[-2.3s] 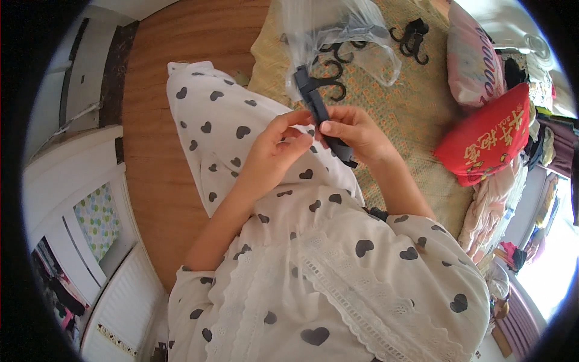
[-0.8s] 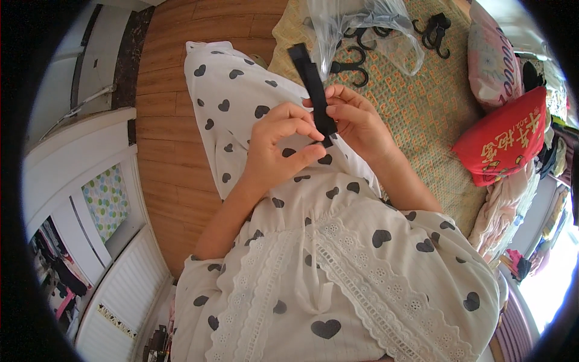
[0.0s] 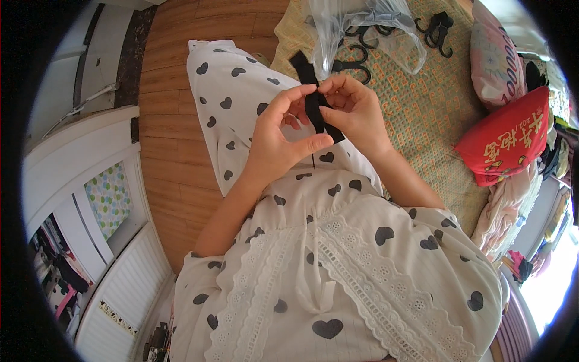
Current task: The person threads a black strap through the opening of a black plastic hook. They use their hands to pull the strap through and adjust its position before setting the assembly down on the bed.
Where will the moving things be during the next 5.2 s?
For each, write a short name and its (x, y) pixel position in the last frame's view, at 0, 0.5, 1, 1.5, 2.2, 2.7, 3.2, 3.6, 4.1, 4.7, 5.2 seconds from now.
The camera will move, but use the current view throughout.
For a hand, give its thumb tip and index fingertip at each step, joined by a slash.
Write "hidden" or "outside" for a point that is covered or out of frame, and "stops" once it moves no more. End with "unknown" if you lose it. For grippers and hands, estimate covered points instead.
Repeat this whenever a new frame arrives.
black fabric strap: (315, 110) (302, 103) (255, 91) (278, 110) (269, 104) (249, 103) (245, 112) (238, 99) (243, 116) (253, 127) (249, 129)
bunch of black fabric straps: (313, 92) (324, 119) (360, 114) (370, 116) (393, 122) stops
black plastic double hook: (350, 64) (350, 64) (350, 64) (345, 65) (335, 81) (285, 76) (294, 71) (309, 69) (311, 75) (304, 84) (300, 88)
left hand: (329, 140)/(310, 88) (311, 127)/(312, 106) (246, 89)/(247, 87) (261, 95)/(274, 89) (265, 96)/(278, 96) (244, 98)/(260, 96) (238, 96)/(261, 103) (222, 104)/(244, 106) (238, 113)/(251, 118) (231, 92)/(261, 118) (241, 97)/(256, 120)
right hand: (319, 108)/(318, 91) (312, 111)/(321, 101) (369, 124)/(368, 112) (349, 79)/(345, 62) (331, 90)/(333, 73) (283, 87)/(284, 70) (296, 81)/(294, 61) (312, 80)/(311, 60) (316, 85)/(314, 65) (309, 94)/(307, 76) (305, 99)/(303, 78)

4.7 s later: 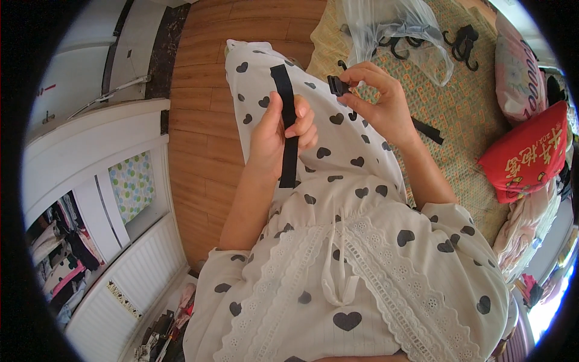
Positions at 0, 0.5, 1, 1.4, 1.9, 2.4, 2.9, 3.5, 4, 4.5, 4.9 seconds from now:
black fabric strap: (290, 125) (286, 126) (295, 127) (305, 119) (309, 128) (303, 143) (300, 149) (296, 150) (298, 150) (299, 157) (304, 138)
black plastic double hook: (343, 88) (339, 91) (338, 97) (331, 107) (328, 108) (333, 116) (334, 118) (333, 120) (335, 118) (334, 112) (339, 105)
left hand: (271, 91)/(299, 117) (281, 96)/(294, 118) (292, 97)/(303, 124) (303, 100)/(318, 112) (314, 105)/(312, 97) (314, 114)/(321, 128) (309, 124)/(304, 135) (309, 126)/(312, 138) (309, 124)/(316, 134) (318, 118)/(323, 123) (310, 118)/(310, 119)
right hand: (345, 99)/(343, 82) (340, 103)/(339, 84) (336, 106)/(334, 89) (331, 111)/(322, 101) (331, 109)/(322, 98) (331, 123)/(322, 109) (334, 130)/(325, 113) (332, 132)/(323, 118) (332, 131)/(324, 117) (334, 123)/(329, 106) (340, 113)/(333, 96)

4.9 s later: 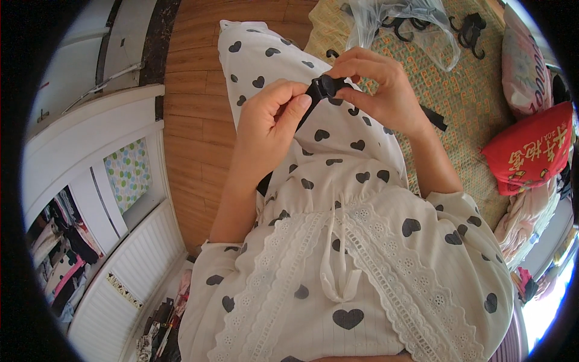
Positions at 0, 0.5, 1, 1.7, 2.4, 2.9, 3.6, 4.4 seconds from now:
black fabric strap: (301, 120) (311, 115) (305, 127) (308, 123) (315, 116) (299, 130) (316, 118) (301, 117)
black plastic double hook: (339, 85) (335, 94) (336, 93) (338, 95) (342, 95) (343, 97) (346, 97) (335, 82)
left hand: (308, 98)/(308, 100) (304, 109)/(303, 111) (313, 108)/(314, 112) (310, 107)/(308, 102) (315, 105)/(313, 104) (317, 106)/(319, 101) (316, 106)/(314, 102) (317, 77)/(322, 76)
right hand: (341, 95)/(333, 76) (340, 100)/(330, 85) (341, 103)/(331, 85) (345, 102)/(335, 87) (349, 102)/(340, 88) (351, 102)/(343, 88) (352, 104)/(345, 88) (337, 93)/(327, 77)

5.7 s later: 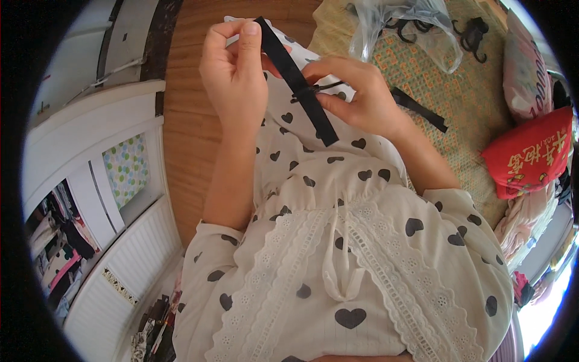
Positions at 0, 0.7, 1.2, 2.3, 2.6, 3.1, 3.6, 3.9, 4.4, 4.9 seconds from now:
black fabric strap: (297, 81) (296, 77) (300, 79) (323, 99) (331, 118) (326, 104) (339, 108) (342, 111) (357, 102) (358, 99)
black plastic double hook: (317, 89) (306, 100) (311, 110) (320, 119) (320, 125) (319, 122) (335, 142) (337, 138) (346, 138) (347, 133)
left hand: (255, 23)/(257, 25) (271, 31)/(271, 32) (271, 39)/(274, 39) (311, 95)/(322, 105) (320, 102)/(329, 107) (321, 94)/(329, 113) (334, 102)/(337, 111) (336, 104)/(338, 113) (341, 113)/(348, 102) (342, 108)/(344, 102)
right hand: (314, 101)/(306, 86) (313, 109)/(318, 107) (317, 99)/(327, 108) (340, 117)/(332, 107) (352, 127)/(338, 115) (348, 128)/(340, 121) (360, 119)/(354, 116) (364, 116)/(358, 112) (364, 104)/(361, 100) (365, 99)/(362, 96)

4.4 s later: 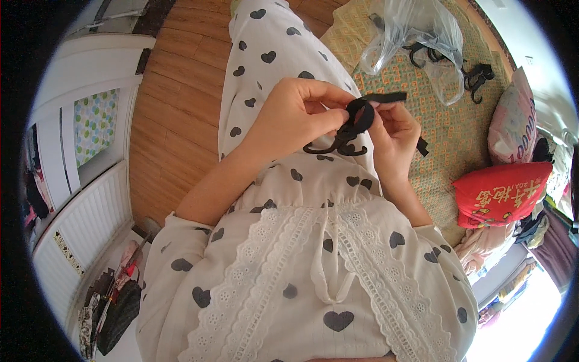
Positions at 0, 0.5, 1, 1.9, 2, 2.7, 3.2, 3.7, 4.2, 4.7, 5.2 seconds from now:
black fabric strap: (362, 107) (361, 104) (358, 103) (344, 104) (342, 101) (333, 94) (327, 83) (326, 82) (328, 81) (319, 99) (323, 82)
black plastic double hook: (341, 139) (341, 134) (341, 135) (337, 137) (338, 134) (334, 128) (334, 128) (331, 129) (332, 121) hidden hidden
left hand: (345, 113)/(353, 105) (345, 109)/(347, 103) (342, 109)/(347, 104) (340, 96)/(346, 99) (337, 96)/(343, 101) (323, 91)/(327, 93) (326, 84)/(309, 91) (327, 83)/(302, 92) (330, 85)/(313, 82) (302, 87)/(329, 84) (307, 93)/(311, 78)
right hand: (366, 111)/(364, 106) (367, 106)/(365, 103) (365, 105)/(366, 101) (358, 103)/(358, 99) (356, 101)/(353, 96) (343, 93)/(338, 87) (340, 99)/(341, 98) (338, 101)/(340, 100) (341, 93)/(340, 91) (335, 85)/(335, 86) (339, 74)/(336, 61)

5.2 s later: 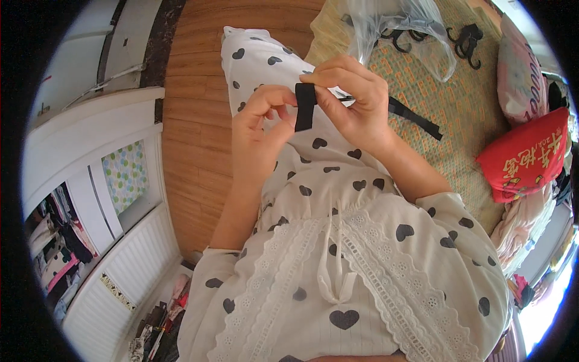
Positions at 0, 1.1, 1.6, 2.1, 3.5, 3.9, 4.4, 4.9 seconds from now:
black fabric strap: (306, 102) (308, 106) (305, 103) (305, 91) (310, 109) (312, 100) (321, 102) (324, 104)
black plastic double hook: hidden hidden (317, 106) (319, 102) (320, 151) (319, 147) (313, 140) (296, 133)
left hand: (296, 115)/(294, 102) (299, 91)/(306, 103) (304, 99)/(306, 99) (306, 90)/(307, 92) (304, 111)/(312, 110) (303, 112)/(313, 96) (317, 112)/(314, 102) (305, 115)/(307, 99)
right hand: (318, 89)/(309, 80) (315, 97)/(315, 98) (312, 93)/(313, 95) (311, 83)/(310, 81) (319, 102)/(300, 94) (326, 92)/(310, 83) (332, 92)/(313, 81) (335, 102)/(319, 91)

